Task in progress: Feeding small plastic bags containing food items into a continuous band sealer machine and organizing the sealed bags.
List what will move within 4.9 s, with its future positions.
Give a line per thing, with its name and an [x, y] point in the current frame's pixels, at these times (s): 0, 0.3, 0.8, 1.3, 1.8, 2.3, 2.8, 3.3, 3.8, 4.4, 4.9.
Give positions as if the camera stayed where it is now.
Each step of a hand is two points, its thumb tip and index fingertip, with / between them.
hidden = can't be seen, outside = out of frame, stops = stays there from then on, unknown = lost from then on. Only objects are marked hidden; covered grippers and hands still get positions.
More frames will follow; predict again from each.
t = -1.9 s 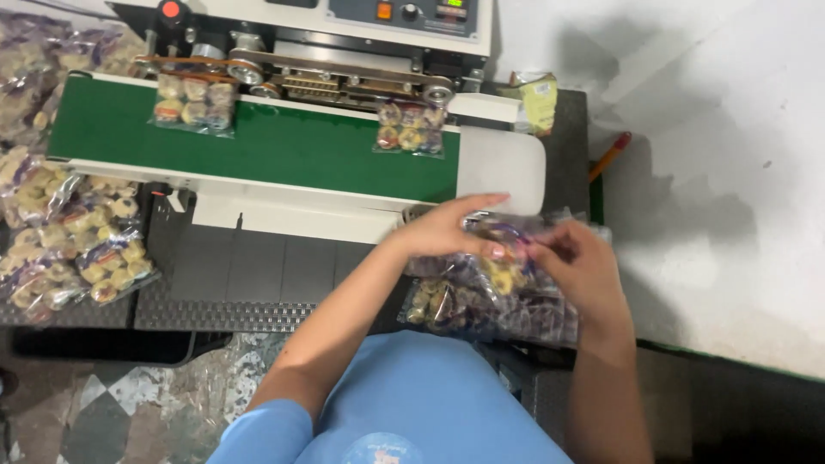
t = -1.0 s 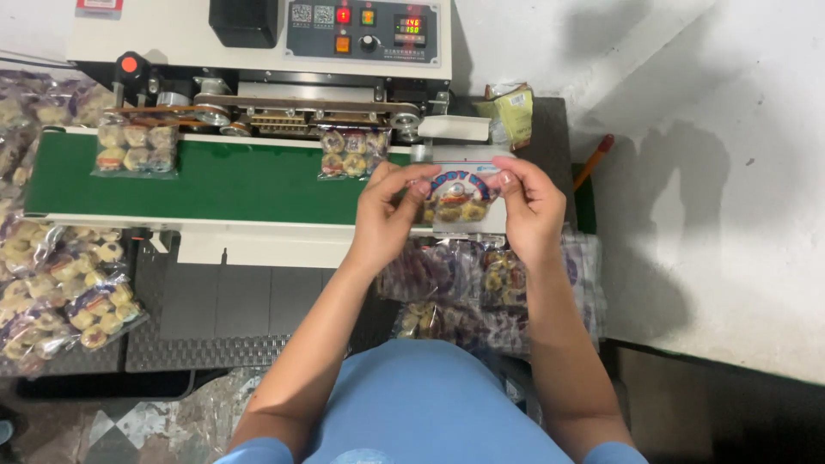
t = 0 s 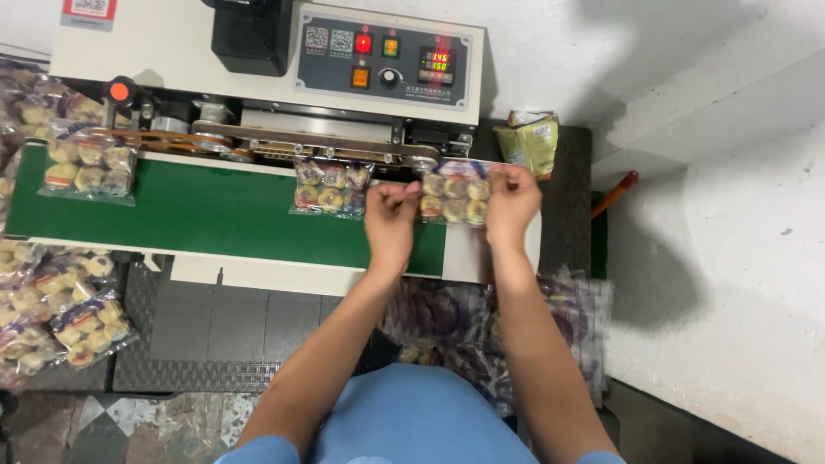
clear bag of round biscuits: [455, 196] [427, 214] [224, 217] stops
clear bag of round biscuits: hidden hidden [524, 360] [562, 422] outside [486, 422] [447, 253] [450, 183] [303, 216] stops
clear bag of round biscuits: hidden hidden hidden hidden hidden hidden hidden hidden hidden [528, 340] outside
left hand: [414, 196]/[400, 191] [376, 233]/[378, 234] [363, 231]/[366, 235] [415, 292]/[426, 299] [481, 306]/[475, 303] [425, 278]/[443, 267] [419, 240]/[415, 237] [432, 187]/[412, 183] [367, 225]/[358, 229] [345, 226]/[338, 238] [495, 378]/[493, 332]
right hand: [494, 169]/[494, 170] [477, 171]/[482, 176] [528, 348]/[561, 338] [555, 349]/[565, 352] [520, 305]/[532, 299] [512, 272]/[522, 267] [478, 242]/[485, 236] [504, 174]/[506, 178] [504, 204]/[514, 214] [548, 346]/[559, 348] [541, 342]/[549, 341]

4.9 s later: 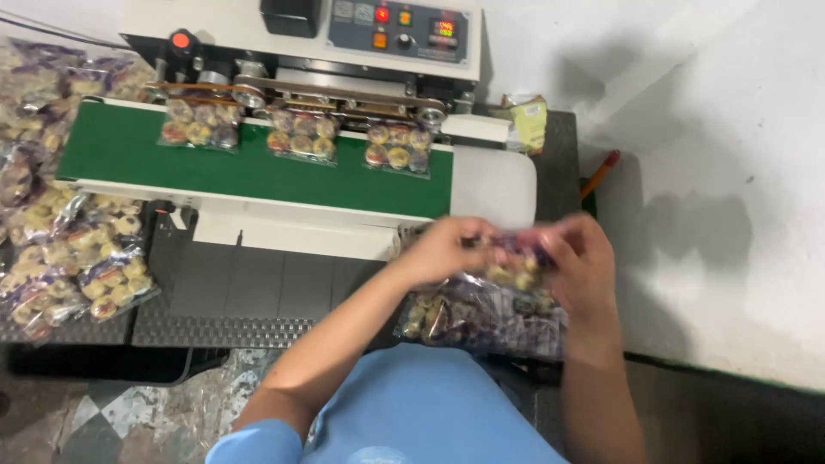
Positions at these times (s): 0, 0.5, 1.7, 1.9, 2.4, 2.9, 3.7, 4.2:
clear bag of round biscuits: [518, 260] [504, 209] [477, 99] [480, 109] [476, 126] [433, 136] stops
clear bag of round biscuits: hidden hidden hidden hidden hidden hidden [561, 278] [601, 261]
left hand: [503, 262]/[500, 229] [468, 185]/[463, 183] [430, 148]/[430, 121] [431, 152]/[431, 147] [434, 139]/[418, 140] [380, 169]/[381, 166] [358, 163]/[357, 164] [517, 265]/[518, 233]
right hand: [542, 228]/[549, 233] [514, 194]/[520, 193] [480, 156]/[488, 133] [489, 156]/[489, 151] [497, 129]/[497, 132] [500, 143]/[501, 150] [559, 309]/[572, 314] [556, 251]/[574, 254]

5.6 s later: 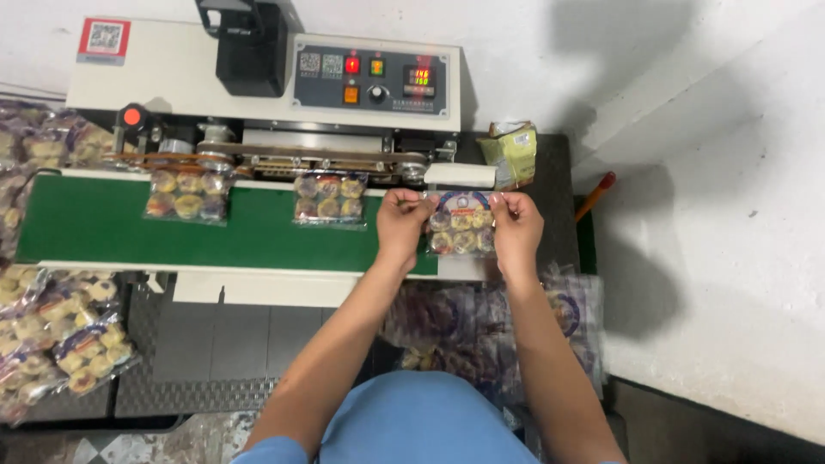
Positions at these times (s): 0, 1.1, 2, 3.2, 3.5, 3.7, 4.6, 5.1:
clear bag of round biscuits: [460, 223] [318, 194] stops
clear bag of round biscuits: hidden [563, 329] [620, 382] [479, 390] [460, 194] [461, 176] [370, 251] [370, 251]
left hand: [433, 200]/[417, 200] [356, 227]/[353, 226] [344, 240]/[340, 239] [403, 246]/[404, 223] [417, 222]/[412, 219] [430, 190]/[419, 192] [362, 336]/[361, 296] [394, 347]/[385, 307]
right hand: [495, 197]/[496, 201] [557, 337]/[578, 332] [611, 333]/[614, 336] [468, 244]/[475, 222] [475, 213]/[480, 212] [493, 185]/[493, 190] [467, 253]/[462, 253] [423, 330]/[439, 314]

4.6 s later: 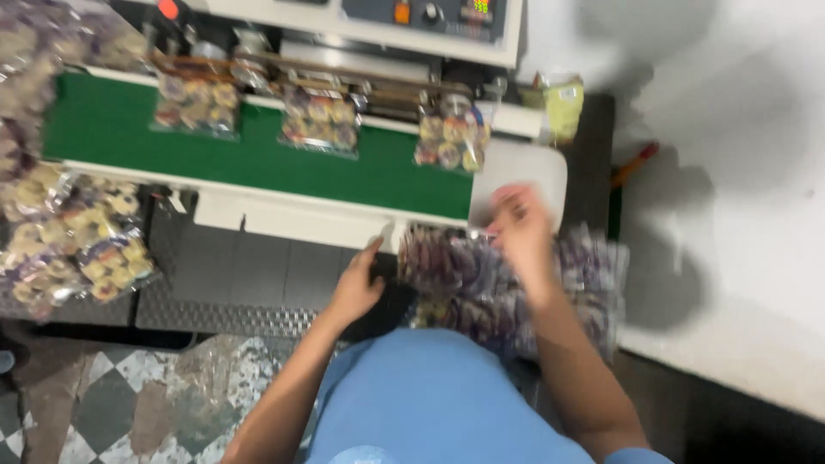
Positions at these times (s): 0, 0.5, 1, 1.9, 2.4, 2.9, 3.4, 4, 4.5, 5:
clear bag of round biscuits: hidden [433, 294] [428, 327] [529, 213] [530, 100] [518, 90] [340, 137] stops
clear bag of round biscuits: hidden hidden hidden hidden hidden hidden [442, 276] [491, 340] [519, 330] [526, 275]
left hand: [379, 279]/[381, 240] [409, 292]/[404, 252] [439, 291]/[434, 288] [432, 183]/[443, 175] [451, 154]/[450, 155] [450, 136]/[432, 123] [423, 295]/[417, 280] [472, 294]/[469, 287] [457, 257]/[451, 244] [442, 206]/[424, 213]
right hand: [498, 203]/[492, 203] [443, 278]/[460, 265] [426, 305]/[437, 277] [511, 183]/[519, 179] [515, 159]/[519, 154] [524, 114]/[526, 117] [524, 133]/[524, 144] [450, 294]/[459, 274] [473, 258]/[484, 237] [511, 197]/[527, 203]

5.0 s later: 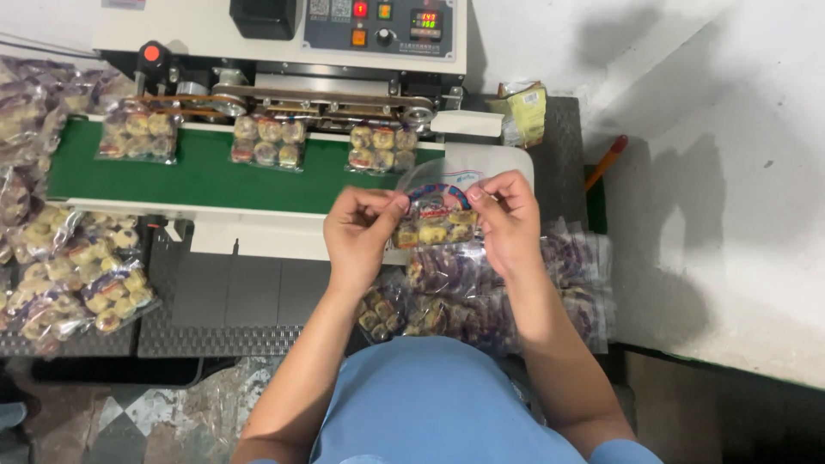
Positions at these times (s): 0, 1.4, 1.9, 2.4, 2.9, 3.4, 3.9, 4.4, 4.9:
clear bag of round biscuits: [438, 214] [434, 148] [347, 138] stops
clear bag of round biscuits: [380, 313] [385, 298] [384, 302] [448, 250] [458, 213] [474, 113] [457, 99] [371, 125] [371, 125]
clear bag of round biscuits: hidden hidden hidden hidden hidden hidden hidden [418, 272] [439, 295]
left hand: [407, 199]/[390, 207] [379, 261]/[384, 257] [385, 283]/[384, 280] [434, 218]/[431, 212] [413, 192]/[419, 180] [437, 155]/[432, 151] [412, 182]/[411, 183] [426, 292]/[414, 274] [435, 284]/[432, 287]
right hand: [473, 188]/[489, 193] [466, 120]/[477, 125] [472, 236]/[473, 228] [459, 216]/[467, 213] [488, 187]/[497, 180] [493, 158]/[498, 157] [475, 120]/[479, 121] [472, 170]/[479, 181] [443, 314]/[448, 283]

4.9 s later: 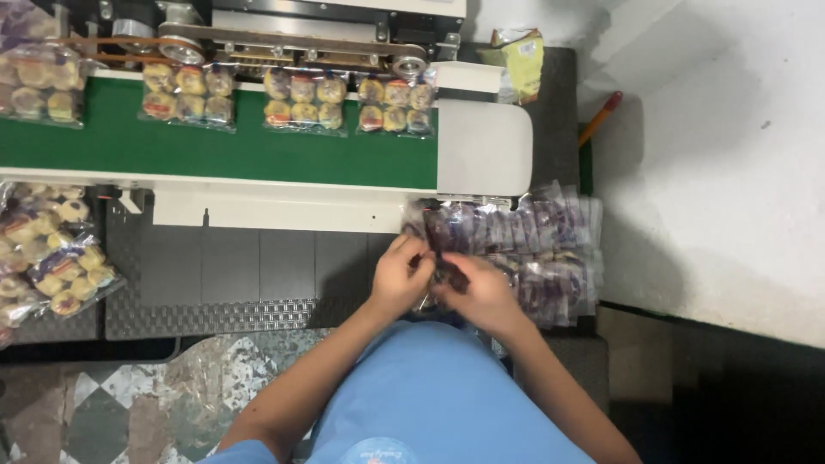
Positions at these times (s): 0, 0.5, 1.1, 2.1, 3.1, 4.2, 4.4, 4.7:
clear bag of round biscuits: [438, 268] [476, 258] [483, 85] [463, 54] [406, 76] stops
clear bag of round biscuits: hidden hidden hidden hidden [375, 256] [456, 138] [454, 124] [463, 123]
left hand: [433, 255]/[429, 258] [429, 196]/[429, 194] [404, 121]/[420, 100] [391, 168]/[396, 169] [370, 243]/[366, 238] [408, 134]/[430, 117] [417, 126]/[420, 93] [433, 111]/[431, 109]
right hand: [441, 286]/[446, 254] [457, 214]/[470, 195] [483, 124]/[485, 107] [476, 66]/[477, 73] [458, 237]/[458, 212] [504, 121]/[503, 116] [482, 127]/[492, 96] [497, 108]/[500, 110]

